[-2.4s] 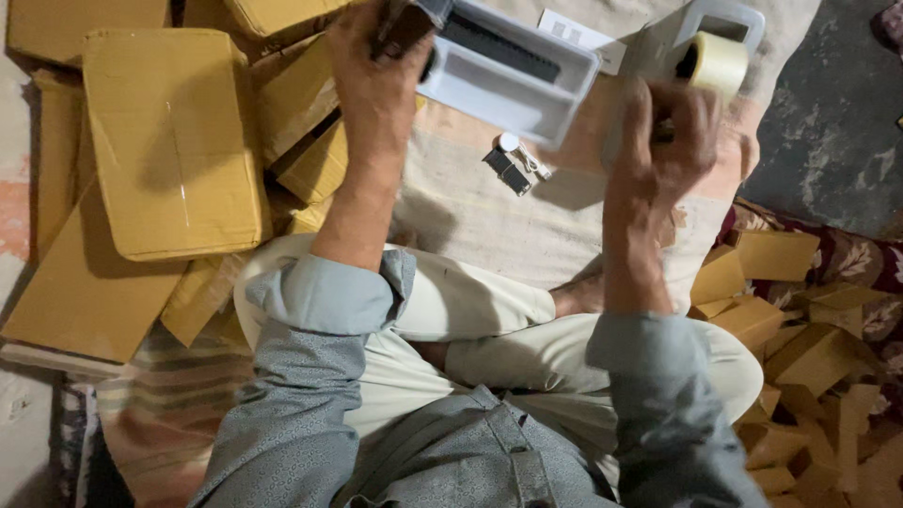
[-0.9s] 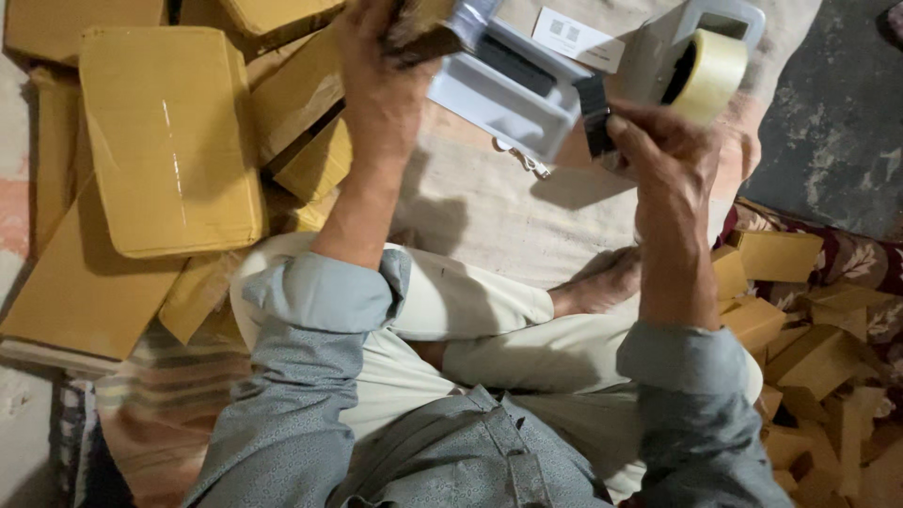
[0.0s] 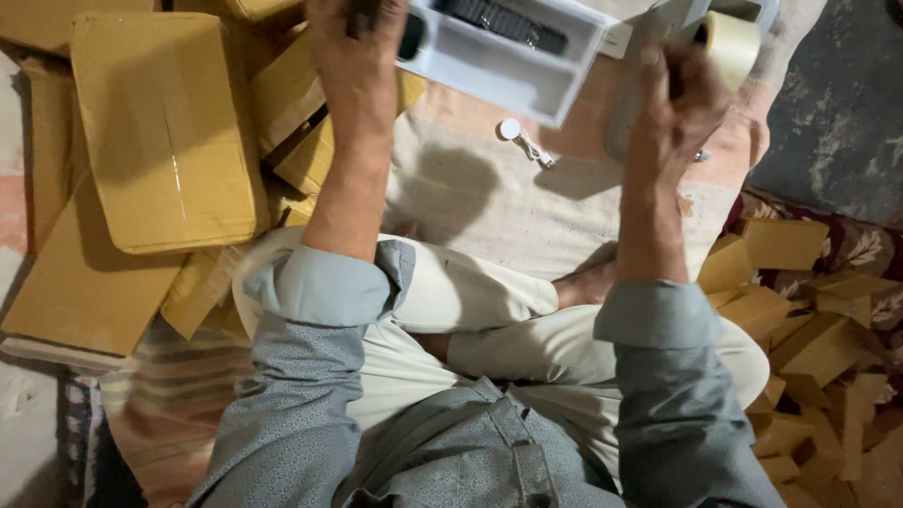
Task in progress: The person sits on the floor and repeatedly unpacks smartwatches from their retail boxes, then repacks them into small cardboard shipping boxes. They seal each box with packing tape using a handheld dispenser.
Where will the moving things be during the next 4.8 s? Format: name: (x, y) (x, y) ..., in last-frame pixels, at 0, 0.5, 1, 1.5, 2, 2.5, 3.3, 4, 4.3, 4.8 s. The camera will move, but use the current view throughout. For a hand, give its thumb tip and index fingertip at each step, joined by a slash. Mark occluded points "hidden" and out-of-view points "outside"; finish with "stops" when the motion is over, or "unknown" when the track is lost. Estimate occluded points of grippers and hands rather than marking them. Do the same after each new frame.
black ULTRA smartwatch box cover: (364, 14) (331, 12) (342, 5) outside outside outside outside outside outside outside
white smartwatch box tray: (501, 54) (464, 36) (470, 33) (480, 32) (498, 51) (472, 58) (448, 14) (493, 70) (497, 107) (495, 108)
black watch strap: (501, 24) (474, 9) (476, 3) (484, 2) (507, 25) (477, 26) outside (496, 48) (499, 47) (503, 46)
white watch charging cable: (525, 143) (527, 145) (588, 131) (618, 127) (564, 117) (465, 79) (448, 42) (477, 94) (500, 129) hidden
white QR code leaflet: (615, 38) (615, 38) (615, 38) (615, 38) (615, 38) (615, 38) (568, 8) (610, 112) (535, 111) (506, 101)
left hand: outside outside outside outside (421, 3)/outside (440, 14)/outside outside outside (472, 26)/outside (466, 13)/outside
right hand: (635, 57)/(628, 67) (530, 158)/(538, 154) (589, 134)/(614, 124) (625, 129)/(648, 105) (581, 113)/(584, 88) (485, 78)/(491, 73) (592, 20)/outside (631, 93)/(643, 76) (539, 76)/(538, 65) (513, 62)/(511, 49)

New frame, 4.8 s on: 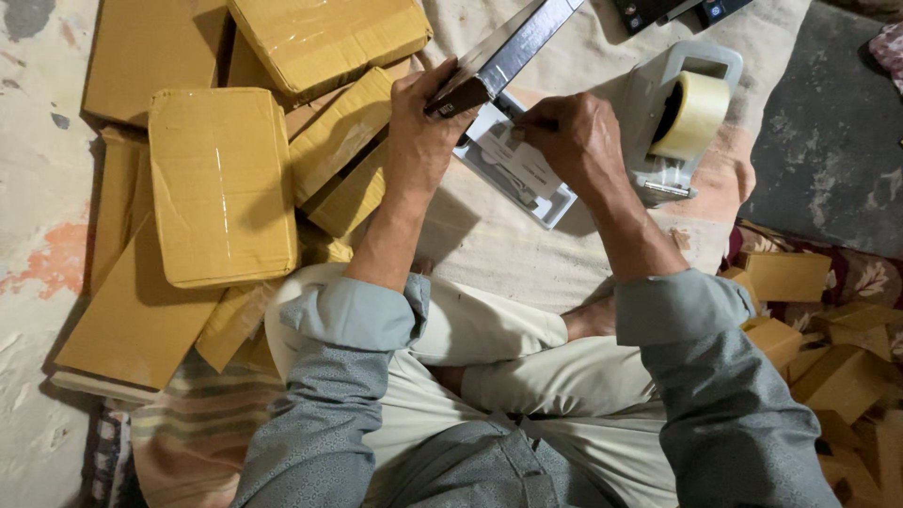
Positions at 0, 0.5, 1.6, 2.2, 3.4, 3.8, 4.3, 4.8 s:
black ULTRA smartwatch box cover: (508, 54) (503, 42) (535, 190) (563, 223) (550, 236) (611, 290) stops
white smartwatch box tray: (511, 165) (517, 149) (562, 210) hidden hidden hidden hidden hidden
black watch strap: (514, 115) (517, 114) (565, 192) hidden hidden hidden hidden hidden
white QR code leaflet: (519, 159) (519, 149) (554, 223) hidden hidden hidden hidden hidden
small yellow cardboard shipping box: (343, 152) (343, 152) (343, 152) (343, 152) (372, 152) (516, 115) (523, 91) (520, 93)
left hand: (482, 92)/(453, 63) (478, 89)/(448, 61) (499, 210)/(470, 168) (543, 260)/(517, 174) (360, 140)/(339, 85) (490, 73)/(478, 59) (460, 73)/(460, 6) (518, 169)/(492, 128)
right hand: (524, 127)/(522, 116) (556, 112)/(554, 112) (610, 234)/(597, 216) (569, 214)/(575, 213) (529, 275)/(575, 208) (554, 242)/(595, 196) (516, 163)/(578, 124) (569, 142)/(596, 114)

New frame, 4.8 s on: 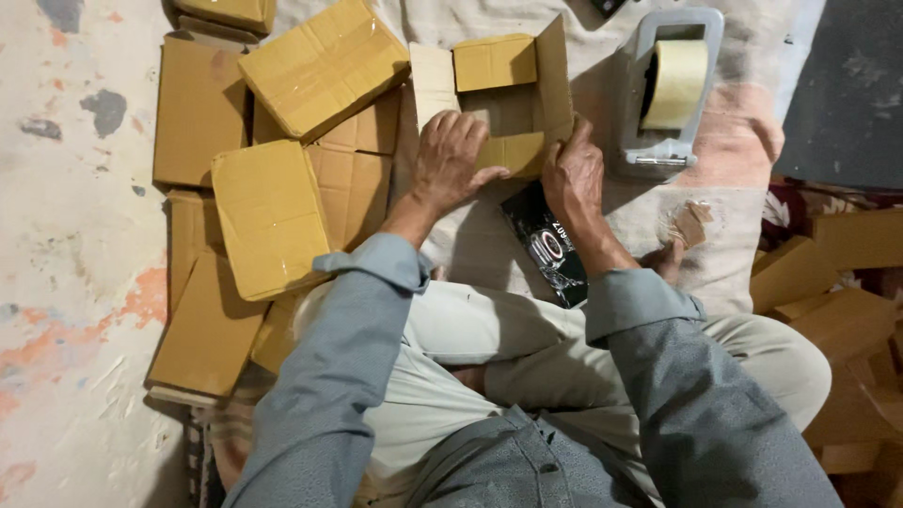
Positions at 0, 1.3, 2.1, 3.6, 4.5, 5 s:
black ULTRA smartwatch box cover: (549, 246) (625, 196) (483, 104) (537, 196) hidden hidden
small yellow cardboard shipping box: (497, 107) (480, 112) (495, 109) (524, 180) (526, 180) (525, 188)
left hand: (507, 173)/(479, 143) (501, 170)/(474, 69) (453, 145)/(444, 89) (537, 221)/(520, 177) (600, 238)/(562, 155) (594, 183)/(561, 134)
right hand: (557, 141)/(578, 110) (669, 203)/(637, 217) (510, 88)/(550, 55) (543, 254)/(564, 198) (679, 152)/(682, 160) (674, 156)/(685, 176)

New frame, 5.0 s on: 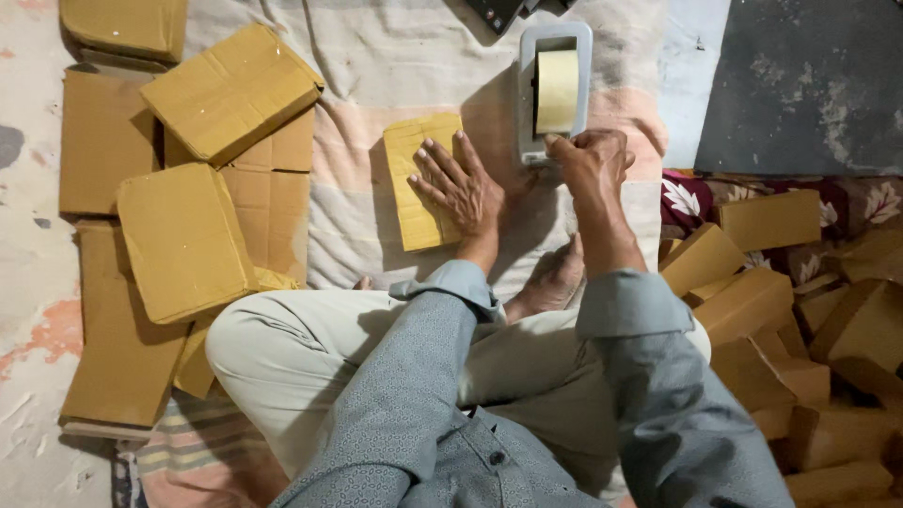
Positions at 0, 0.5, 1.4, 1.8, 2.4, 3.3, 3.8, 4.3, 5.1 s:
small yellow cardboard shipping box: (429, 181) (424, 174) (426, 176) (425, 173) (427, 172) (427, 173) (433, 178) (432, 177) (441, 198)
strip of clear packing tape: hidden (547, 165) (546, 167) (550, 159) (543, 202) (420, 164) (428, 160) (431, 173) (423, 186)
left hand: (494, 170)/(453, 127) (527, 175)/(452, 123) (528, 179)/(454, 125) (529, 175)/(454, 124) (519, 176)/(455, 123) (433, 248)/(424, 221) (422, 171)/(420, 152) (443, 160)/(416, 115) (391, 166)/(376, 168)
right hand: (551, 137)/(565, 155) (548, 178)/(549, 193) (547, 183)/(558, 180) (549, 190)/(559, 187) (539, 212)/(551, 207) (424, 178)/(442, 181) (440, 178)/(446, 187) (436, 225)/(485, 205) (401, 167)/(418, 129)

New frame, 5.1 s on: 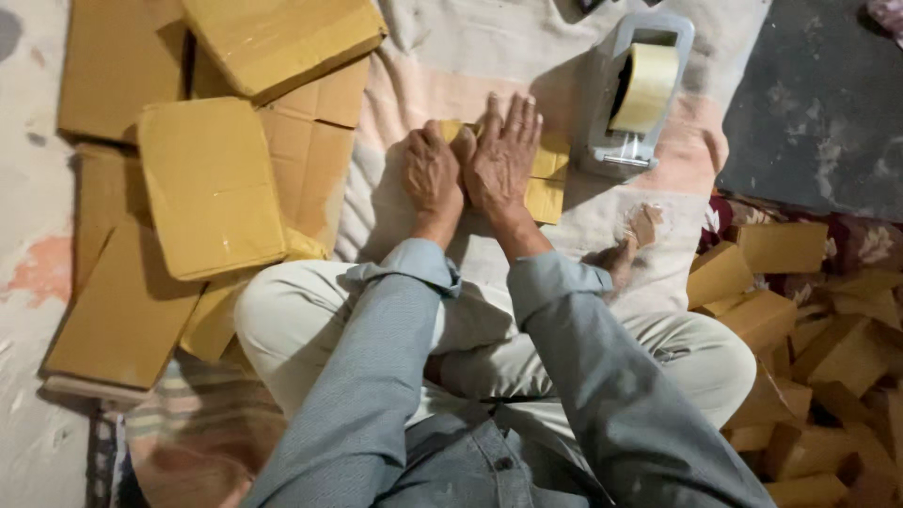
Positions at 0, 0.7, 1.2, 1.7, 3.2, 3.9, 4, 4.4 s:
small yellow cardboard shipping box: (501, 172) (494, 162) (496, 165) (518, 156) (507, 179) (517, 182) stops
strip of clear packing tape: (482, 155) (472, 166) (480, 166) hidden (506, 182) hidden hidden hidden
left hand: (452, 126)/(434, 123) (438, 115)/(432, 130) (438, 112)/(430, 133) (394, 89)/(425, 103) (459, 160)/(434, 130) (460, 147)/(447, 134) (461, 148)/(450, 133) (486, 163)/(486, 141)
right hand: (467, 130)/(497, 92) (485, 109)/(513, 70) (498, 149)/(531, 105) (636, 199)/(604, 186) (511, 206)/(563, 166) (463, 230)/(479, 183) (467, 228)/(479, 183) (493, 154)/(504, 141)

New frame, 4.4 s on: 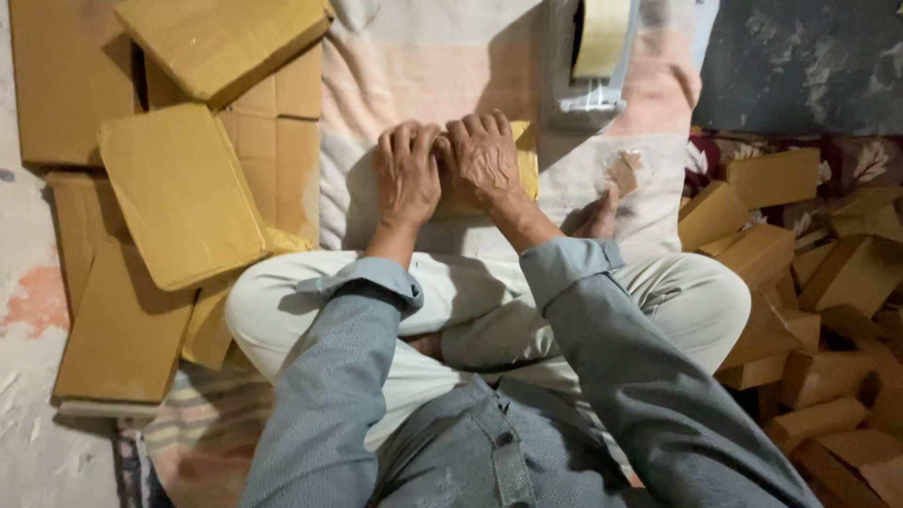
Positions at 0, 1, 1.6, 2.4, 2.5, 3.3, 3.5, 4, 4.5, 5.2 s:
small yellow cardboard shipping box: (473, 168) (463, 130) (486, 157) (510, 256) (526, 287) (871, 349) outside hidden hidden hidden
strip of clear packing tape: hidden (460, 133) (480, 166) (508, 263) (520, 298) hidden hidden hidden hidden hidden
left hand: (438, 149)/(434, 128) (448, 160)/(428, 164) (470, 141)/(421, 116) (446, 242)/(447, 221) (468, 266)/(468, 241) (489, 270)/(477, 249) (482, 277)/(472, 259) (494, 284)/(479, 270) (482, 282)/(471, 274) (458, 199)/(449, 199)
right hand: (442, 139)/(453, 124) (462, 195)/(501, 128) (508, 183)/(544, 168) (604, 264)/(592, 243) (618, 308)/(608, 273) (886, 383)/(869, 368) (885, 396)/(872, 381) outside (626, 219)/(621, 209) (517, 182)/(518, 174)

